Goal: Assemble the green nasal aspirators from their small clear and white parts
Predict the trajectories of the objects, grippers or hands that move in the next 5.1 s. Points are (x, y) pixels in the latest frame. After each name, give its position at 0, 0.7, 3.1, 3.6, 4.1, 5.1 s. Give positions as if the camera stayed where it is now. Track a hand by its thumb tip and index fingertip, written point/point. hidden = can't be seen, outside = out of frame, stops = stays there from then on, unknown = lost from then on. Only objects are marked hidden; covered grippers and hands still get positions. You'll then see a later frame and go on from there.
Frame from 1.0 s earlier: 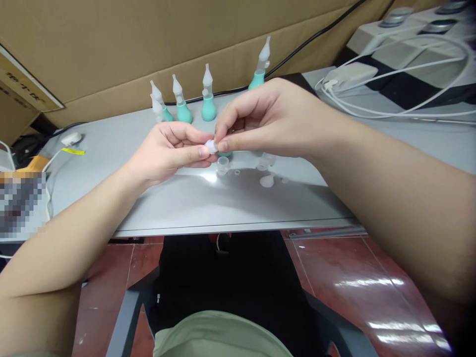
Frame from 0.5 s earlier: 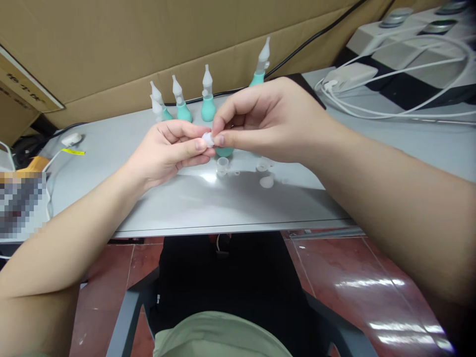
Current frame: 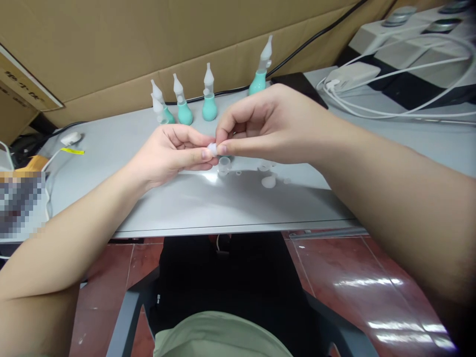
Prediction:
white nozzle tip: (212, 150) (213, 153) (213, 187) stops
clear connector tube: (224, 166) (224, 166) (222, 171) (215, 148) (210, 143) (209, 140)
small clear valve cap: (239, 173) (239, 173) (235, 170) (219, 137) (215, 137) (215, 137)
left hand: (222, 156)/(215, 148) (223, 160)/(216, 149) (214, 171)/(220, 173) (227, 150)/(209, 146) (226, 132)/(207, 133) (225, 135)/(212, 125)
right hand: (206, 150)/(219, 152) (206, 159)/(221, 152) (242, 162)/(238, 170) (219, 135)/(214, 142) (213, 135)/(212, 135) (204, 144)/(218, 135)

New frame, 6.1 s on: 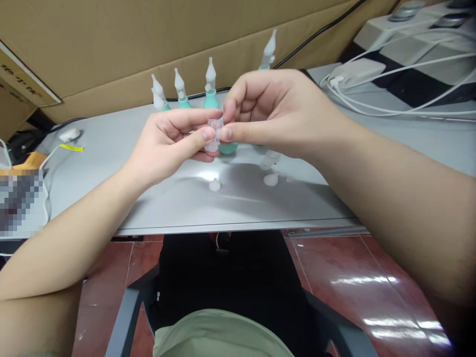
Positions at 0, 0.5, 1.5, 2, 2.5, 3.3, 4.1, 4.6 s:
clear connector tube: (213, 135) (213, 137) (216, 137) (219, 130) (232, 113) (218, 128) (231, 99) (224, 112)
green aspirator bulb: (228, 147) (228, 147) (228, 147) (228, 147) (228, 147) (228, 147) (205, 140) (196, 137)
small clear valve cap: (219, 134) (216, 136) (219, 133) (219, 132) (231, 113) (219, 129) (233, 94) (228, 107)
left hand: (223, 131)/(218, 117) (222, 125)/(225, 119) (228, 135)/(225, 117) (228, 137)/(225, 128) (228, 134)/(219, 127) (217, 133)/(209, 129) (221, 138)/(213, 144) (207, 130)/(205, 142)
right hand: (205, 143)/(223, 125) (210, 146)/(208, 135) (220, 140)/(206, 151) (216, 143)/(207, 134) (218, 124)/(218, 117) (219, 135)/(209, 127) (211, 123)/(222, 103) (208, 135)/(222, 117)

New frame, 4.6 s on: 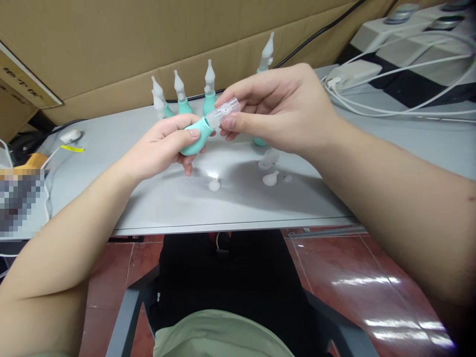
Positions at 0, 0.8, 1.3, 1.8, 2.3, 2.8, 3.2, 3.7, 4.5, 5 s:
white nozzle tip: (214, 184) (214, 184) (214, 184) (214, 184) (214, 184) (214, 184) (214, 184) (225, 121) (223, 118) (221, 127)
clear connector tube: (222, 113) (221, 126) (221, 129) (217, 130) (220, 133) (213, 122) (205, 126) (207, 132) (208, 128) (209, 136)
green aspirator bulb: (196, 137) (196, 140) (196, 140) (192, 141) (195, 143) (189, 134) (183, 137) (186, 145) (188, 147) (189, 151)
small clear valve cap: (226, 108) (222, 123) (219, 129) (216, 130) (217, 133) (211, 123) (205, 129) (207, 134) (207, 129) (209, 137)
left hand: (206, 131)/(204, 142) (204, 136)/(199, 147) (203, 136)/(199, 150) (201, 138)/(197, 149) (226, 140)/(204, 152) (218, 124)/(206, 132) (213, 135)/(198, 136) (213, 140)/(202, 138) (216, 134)/(203, 140) (215, 138)/(205, 145)
right hand: (207, 135)/(221, 118) (214, 134)/(208, 130) (212, 137)/(208, 135) unknown

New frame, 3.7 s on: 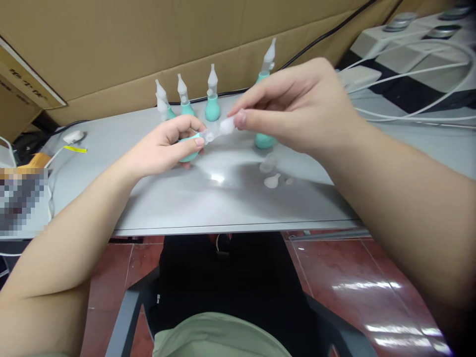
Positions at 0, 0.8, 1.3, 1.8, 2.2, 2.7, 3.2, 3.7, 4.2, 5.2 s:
white nozzle tip: (228, 125) (226, 122) (224, 131) (222, 135) (221, 137) (219, 125) (203, 110) (198, 106) (194, 98) (194, 98)
clear connector tube: (210, 135) (211, 131) (213, 139) (212, 141) (213, 144) (210, 141) (202, 125) (198, 118) (196, 112) (196, 112)
green aspirator bulb: (190, 148) (192, 150) (193, 153) (192, 154) (195, 163) (202, 158) (205, 138) (204, 130) (201, 127) (201, 127)
small clear valve cap: (210, 137) (210, 132) (212, 140) (211, 142) (212, 145) (210, 143) (200, 126) (195, 119) hidden hidden
left hand: (216, 143)/(205, 141) (219, 137)/(205, 143) (218, 141)/(207, 147) (220, 143)/(207, 149) (222, 148)/(217, 148) (221, 152)/(210, 139) (211, 131)/(201, 123) (205, 120)/(193, 113) (204, 137)/(180, 81) (218, 175)/(214, 168)
right hand: (227, 126)/(229, 127) (220, 123)/(220, 117) (220, 134)/(218, 128) (214, 141)/(217, 134) (216, 140)/(212, 136) (224, 124)/(220, 114) (231, 114)/(226, 117) (234, 115)/(233, 121) (236, 114)/(241, 118) (277, 175)/(259, 172)

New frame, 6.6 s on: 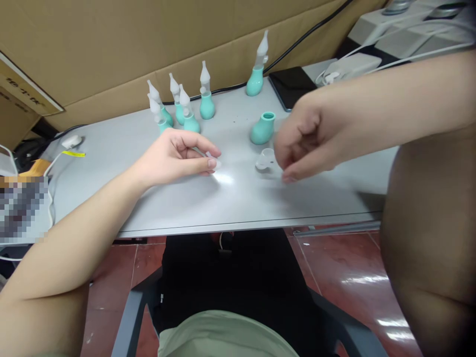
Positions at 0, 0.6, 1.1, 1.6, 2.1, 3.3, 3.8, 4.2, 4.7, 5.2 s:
white nozzle tip: (213, 162) (217, 157) (214, 140) (210, 137) (208, 134) (210, 141) (208, 139) (209, 139) (209, 138) (211, 143)
small clear valve insert: (283, 177) (260, 156) (230, 131) (217, 132) (216, 132) (216, 139) (215, 137) (215, 137) (215, 136) (216, 141)
left hand: (222, 170)/(218, 156) (230, 165)/(214, 152) (223, 143)/(214, 132) (219, 150)/(206, 139) (222, 139)/(202, 138) (223, 144)/(198, 146) (222, 142)/(200, 142) (222, 137)/(199, 142) (218, 138)/(198, 144) (224, 144)/(201, 146)
right hand: (270, 174)/(291, 170) (280, 162)/(290, 148) (225, 137)/(234, 136) (206, 137)/(224, 136) (209, 133)/(222, 134) (204, 139)/(221, 141) (202, 149)/(220, 135) (196, 140)/(222, 137) (201, 146)/(222, 138) (203, 148)/(222, 139)

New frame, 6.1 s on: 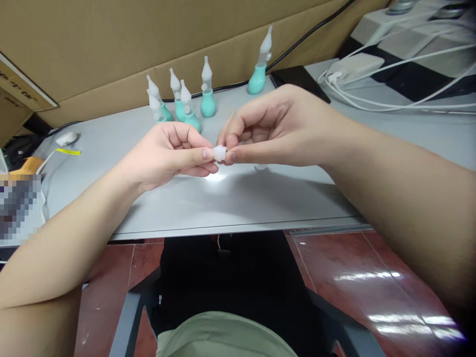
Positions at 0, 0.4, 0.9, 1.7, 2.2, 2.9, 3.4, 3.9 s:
white nozzle tip: (219, 154) (222, 161) (223, 164) (221, 155) (219, 150) (193, 163) (195, 167) hidden
clear connector tube: (261, 167) (261, 167) (261, 167) (261, 167) (261, 167) (263, 159) (260, 151) (224, 146)
left hand: (235, 151)/(209, 153) (233, 166)/(209, 161) (238, 169)/(211, 163) (233, 160)/(209, 155) (232, 151)/(209, 147) (193, 170)/(195, 167) (211, 166)/(200, 141) (241, 168)/(233, 141)
right hand: (213, 163)/(227, 157) (222, 174)/(223, 151) (224, 174)/(225, 162) (214, 174)/(217, 153) (212, 159)/(217, 150) (269, 156)/(257, 149) (252, 160)/(251, 155) (213, 154)/(220, 146)

